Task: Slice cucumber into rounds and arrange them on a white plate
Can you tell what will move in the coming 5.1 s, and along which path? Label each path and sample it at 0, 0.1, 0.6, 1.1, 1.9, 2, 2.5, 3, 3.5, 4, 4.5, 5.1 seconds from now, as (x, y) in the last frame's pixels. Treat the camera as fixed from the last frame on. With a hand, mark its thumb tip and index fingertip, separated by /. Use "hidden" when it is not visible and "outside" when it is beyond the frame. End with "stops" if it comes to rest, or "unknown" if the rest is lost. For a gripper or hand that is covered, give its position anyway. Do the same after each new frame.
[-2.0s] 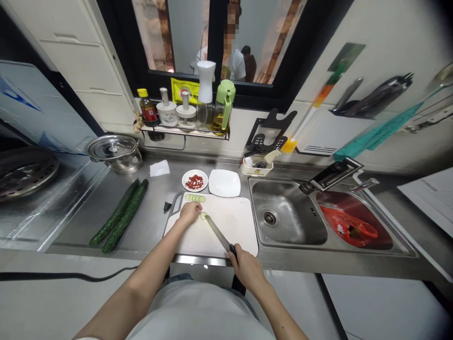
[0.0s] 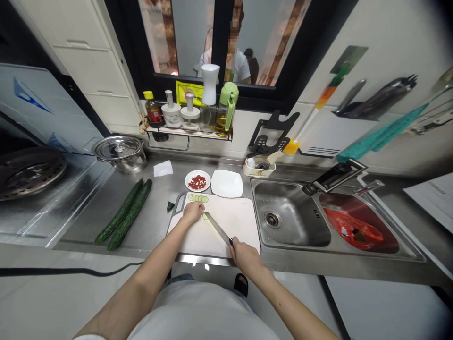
kitchen knife with black handle: (222, 232) (221, 232) (222, 230) (223, 232) (223, 232) (224, 233) (232, 235) (237, 232) stops
round cucumber slice: (205, 216) (205, 216) (205, 216) (205, 217) (205, 217) (205, 216) (207, 216) (205, 217) (188, 211) (189, 211) hidden hidden
left hand: (201, 211)/(203, 209) (201, 211)/(203, 210) (201, 212)/(203, 210) (202, 211)/(203, 210) (201, 212)/(203, 210) (201, 211)/(203, 210) (204, 213)/(204, 211) (205, 216)/(203, 215) (185, 210)/(184, 210) (184, 210)/(185, 211) (199, 203)/(200, 198) (203, 200)/(205, 197)
right hand: (232, 246)/(233, 245) (232, 245)/(233, 244) (234, 242)/(235, 240) (234, 246)/(234, 244) (234, 244)/(234, 241) (236, 247)/(236, 244) (243, 250)/(244, 251) stops

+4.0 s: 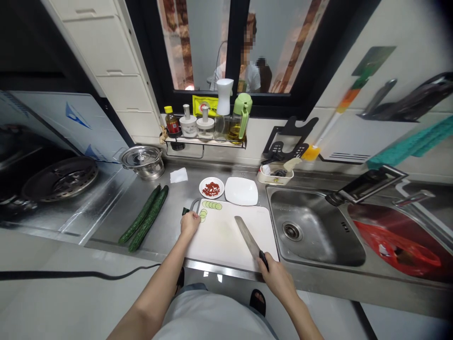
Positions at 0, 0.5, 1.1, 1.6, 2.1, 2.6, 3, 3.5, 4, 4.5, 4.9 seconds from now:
kitchen knife with black handle: (252, 244) (251, 243) (251, 243) (250, 242) (248, 246) (239, 251) stops
round cucumber slice: (219, 206) (219, 206) (218, 207) (220, 226) stops
left hand: (198, 217)/(198, 218) (213, 210)/(214, 206) (216, 207)/(218, 205) (219, 223)/(221, 222) (217, 221)/(217, 219) stops
right hand: (260, 257)/(260, 259) (260, 259)/(261, 260) (260, 260)/(262, 261) (259, 258)/(261, 259) (257, 262)/(259, 264) (251, 267)/(253, 270) (250, 268)/(252, 270) (249, 268)/(250, 268) (249, 267)/(250, 267) (246, 262)/(247, 262) (249, 267)/(250, 266)

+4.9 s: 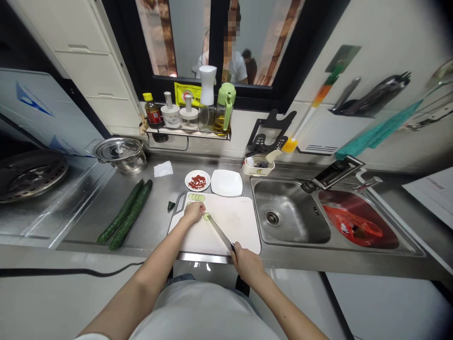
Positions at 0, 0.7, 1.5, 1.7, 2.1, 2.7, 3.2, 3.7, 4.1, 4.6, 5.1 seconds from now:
kitchen knife with black handle: (223, 236) (222, 232) (221, 232) (222, 231) (223, 233) (235, 231) (235, 226) stops
round cucumber slice: (207, 216) (206, 217) (207, 217) (207, 217) (207, 217) (208, 216) (208, 216) (193, 214) (188, 214) (189, 214) hidden
left hand: (203, 212)/(204, 210) (203, 212)/(204, 210) (203, 212)/(204, 210) (203, 212)/(204, 210) (203, 212)/(204, 211) (205, 214)/(205, 212) (206, 214)/(206, 214) (190, 214)/(191, 214) (184, 213)/(184, 212) (186, 210)/(188, 208) (201, 198)/(201, 195)
right hand: (234, 251)/(235, 251) (232, 246)/(233, 246) (232, 246)/(232, 245) (233, 245)/(233, 244) (234, 247)/(235, 246) (244, 245)/(245, 246) (242, 240)/(245, 240) stops

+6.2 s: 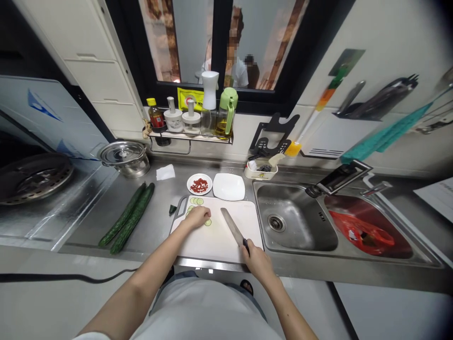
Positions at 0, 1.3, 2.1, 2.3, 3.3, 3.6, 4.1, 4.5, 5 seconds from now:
kitchen knife with black handle: (236, 231) (227, 245) (225, 239) (224, 238) (224, 239) (225, 240) (223, 238) stops
right hand: (244, 246)/(246, 246) (238, 259)/(240, 260) (237, 255)/(238, 253) (235, 253)/(236, 251) (234, 252)/(235, 251) (236, 255)/(238, 255) (234, 253)/(235, 252) (237, 250)/(237, 247) (237, 251)/(238, 248)

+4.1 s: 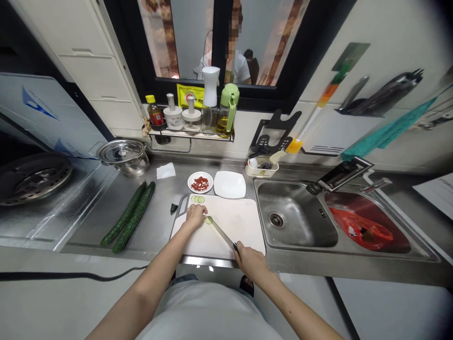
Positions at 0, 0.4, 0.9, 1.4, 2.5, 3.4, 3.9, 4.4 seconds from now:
kitchen knife with black handle: (225, 236) (225, 233) (226, 233) (230, 238) (237, 227) stops
round cucumber slice: (209, 220) (208, 220) (208, 220) (209, 220) (211, 220) (210, 221) (191, 220) (191, 219)
left hand: (204, 216)/(206, 213) (205, 216)/(206, 213) (205, 216)/(206, 213) (205, 216)/(206, 213) (207, 215)/(208, 217) (206, 220)/(207, 218) (188, 219)/(188, 219) (187, 218)/(188, 217)
right hand: (236, 251)/(237, 250) (239, 247)/(239, 245) (239, 249)/(240, 246) (246, 254)/(247, 252) (243, 240)/(246, 243) stops

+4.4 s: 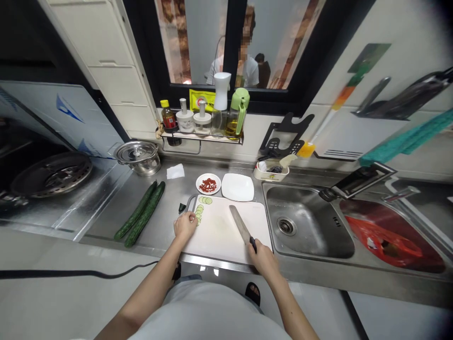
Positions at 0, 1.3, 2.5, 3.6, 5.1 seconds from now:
kitchen knife with black handle: (243, 229) (244, 228) (235, 240) stops
round cucumber slice: (209, 200) (218, 218) stops
left hand: (195, 218)/(195, 218) (217, 216)/(218, 214) (215, 215)/(214, 212) stops
right hand: (250, 243)/(252, 245) (250, 244)/(252, 246) (245, 257)/(248, 259) (245, 253)/(247, 255) (244, 253)/(246, 254)

